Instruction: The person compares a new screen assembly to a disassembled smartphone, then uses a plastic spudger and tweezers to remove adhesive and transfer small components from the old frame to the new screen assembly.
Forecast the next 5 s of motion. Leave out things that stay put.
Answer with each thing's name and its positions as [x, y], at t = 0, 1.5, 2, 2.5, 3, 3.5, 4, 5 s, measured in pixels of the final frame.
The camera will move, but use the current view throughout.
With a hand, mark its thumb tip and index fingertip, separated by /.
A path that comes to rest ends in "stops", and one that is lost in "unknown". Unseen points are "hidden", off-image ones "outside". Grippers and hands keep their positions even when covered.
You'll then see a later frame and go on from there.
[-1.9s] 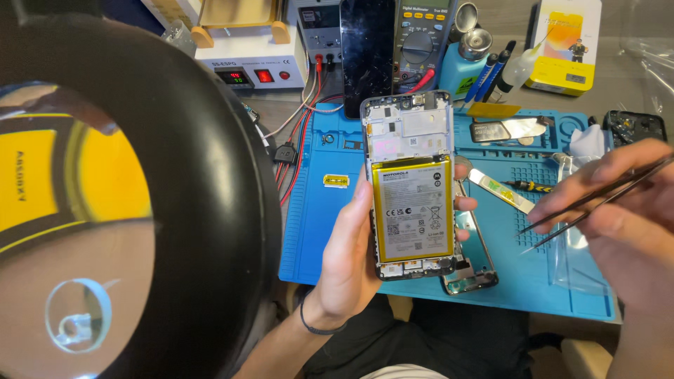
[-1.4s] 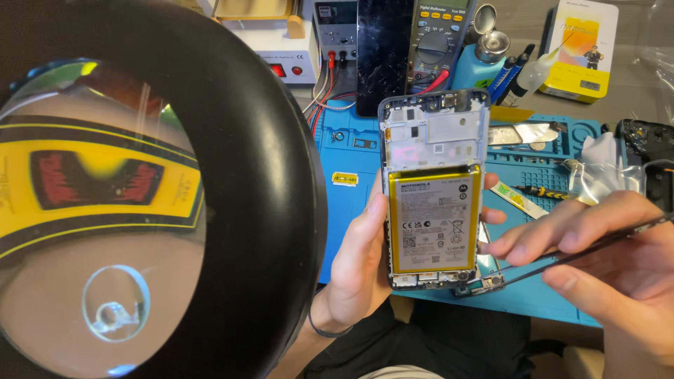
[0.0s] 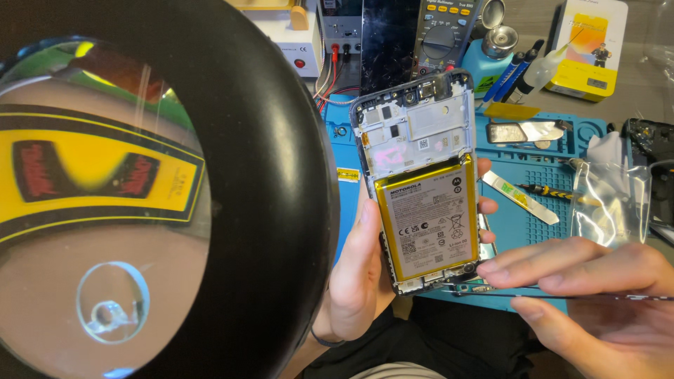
phone frame with yellow-edged battery: [421, 185] [423, 184] [423, 184] [394, 171] [397, 174] [399, 174] [399, 174] [412, 176]
black tweezers: [569, 294] [567, 289] [567, 281] [542, 309] [536, 312] [538, 309] [540, 315] [581, 240]
left hand: [374, 204]/[451, 152] [372, 192]/[459, 153] [371, 185]/[459, 149] [344, 199]/[427, 136] [350, 206]/[428, 143] [352, 207]/[428, 143] [354, 206]/[432, 146] [347, 183]/[436, 136]
right hand: [526, 316]/[556, 292] [548, 309]/[575, 285] [562, 302]/[585, 278] [521, 315]/[555, 316] [495, 318]/[529, 311] [495, 317]/[534, 308] [499, 322]/[533, 313] [564, 260]/[581, 209]

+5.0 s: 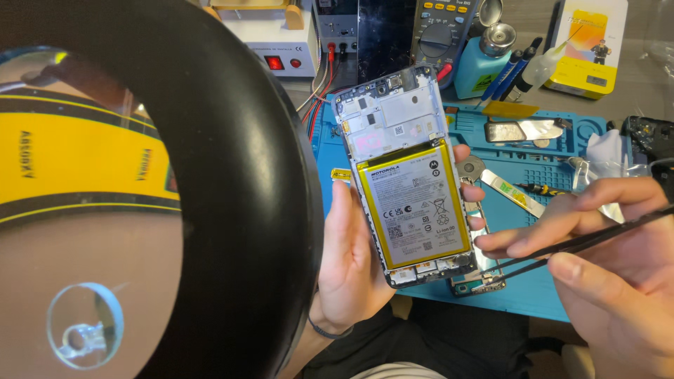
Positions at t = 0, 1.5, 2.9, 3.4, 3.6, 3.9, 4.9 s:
phone frame with yellow-edged battery: [408, 179] [417, 180] [403, 157] [409, 160] [408, 160] [413, 165] [423, 205]
black tweezers: [579, 243] [596, 276] hidden hidden hidden outside [562, 266]
left hand: [341, 187]/[432, 138] [368, 184]/[448, 142] [367, 156]/[424, 133] [376, 158]/[427, 138] [377, 157]/[426, 138] [380, 159]/[430, 140] [397, 205]/[431, 183]
right hand: [562, 263]/[580, 211] [652, 240]/[606, 241] unknown

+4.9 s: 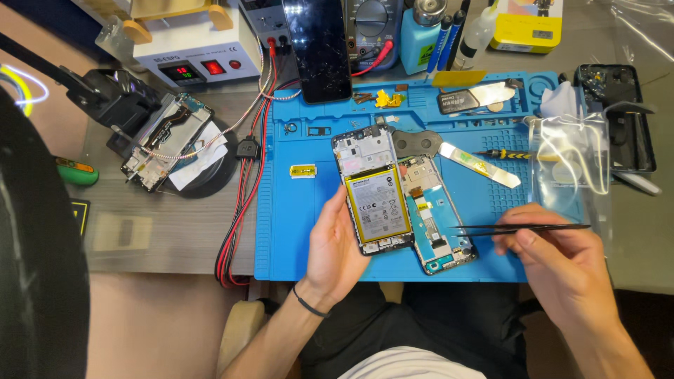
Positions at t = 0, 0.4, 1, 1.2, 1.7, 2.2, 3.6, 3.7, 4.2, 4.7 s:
black tweezers: [521, 228] [542, 244] [546, 251] [519, 259] [484, 262] [545, 258] [476, 272] [484, 283] [537, 250] [536, 239]
left hand: [345, 193]/[379, 166] [347, 196]/[377, 172] [345, 196]/[377, 173] [347, 198]/[378, 175] [350, 199]/[382, 173] [345, 198]/[378, 174] [347, 199]/[382, 175] [348, 198]/[381, 175] [358, 205]/[376, 178] [358, 205]/[378, 179]
right hand: [522, 245]/[510, 231] [536, 252]/[547, 254] [539, 258]/[549, 257] [509, 271]/[517, 264] [481, 273]/[488, 267] [534, 258]/[558, 264] [478, 286]/[503, 291] [482, 290]/[507, 295] [543, 261]/[553, 256] [519, 256]/[514, 279]

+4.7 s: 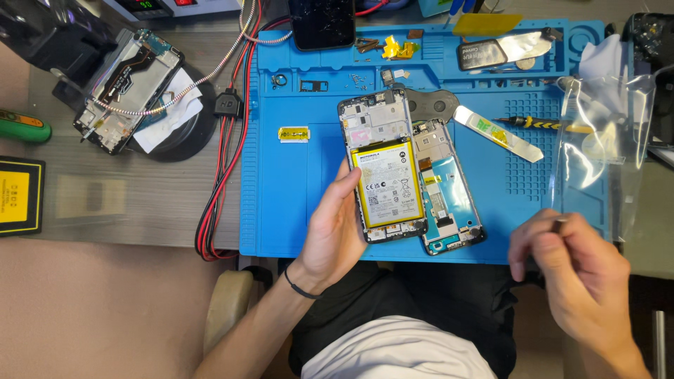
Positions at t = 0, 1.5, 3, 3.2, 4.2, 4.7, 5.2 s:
black tweezers: [558, 224] [503, 239] [502, 252] [502, 251] [517, 261] [590, 231] [582, 220]
left hand: [357, 178]/[381, 147] [353, 174]/[381, 142] [339, 167]/[383, 138] stops
right hand: [536, 242]/[526, 265] [476, 254]/[468, 245] [480, 253]/[484, 257] [480, 253]/[484, 256] [486, 258]/[482, 244] [627, 221]/[591, 221] [555, 213]/[566, 216]

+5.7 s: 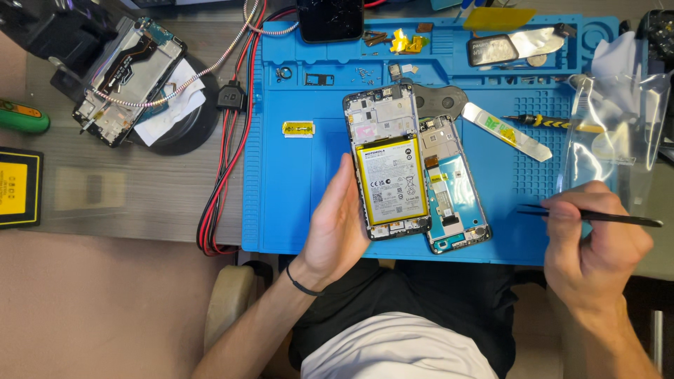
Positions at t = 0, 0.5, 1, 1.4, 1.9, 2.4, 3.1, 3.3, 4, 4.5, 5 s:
phone frame with yellow-edged battery: [386, 162] [386, 160] [352, 149] [341, 150] [354, 153] [357, 153] stops
black tweezers: [590, 216] [597, 224] [584, 218] [574, 216] [568, 218] [582, 226] [557, 224] [545, 217] [537, 208] [523, 200] [536, 199]
left hand: [348, 165]/[391, 137] [347, 165]/[390, 136] [289, 161]/[350, 125] [275, 163]/[334, 125] [294, 161]/[350, 124] [303, 161]/[356, 127] stops
right hand: [571, 212]/[558, 210] [580, 218]/[566, 212] [560, 212]/[550, 211] [547, 209]/[543, 212] [533, 210]/[536, 215] [541, 213]/[540, 216] [528, 203]/[526, 190] [525, 197]/[524, 187] [513, 211]/[516, 183] [530, 202]/[516, 184] [524, 201]/[529, 184]

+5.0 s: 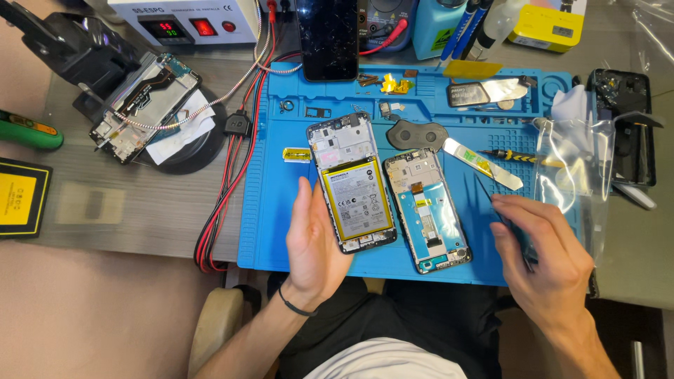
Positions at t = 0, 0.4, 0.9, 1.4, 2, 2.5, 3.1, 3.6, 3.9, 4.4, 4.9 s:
black tweezers: [508, 223] [515, 225] [514, 216] [468, 188] stops
left hand: [306, 187]/[354, 158] [313, 178]/[342, 153] [322, 180]/[334, 151] [328, 180]/[338, 161] stops
right hand: [498, 226]/[501, 210] [506, 221]/[503, 213] [485, 217]/[483, 203] [439, 195]/[457, 178] [438, 197]/[449, 191] stops

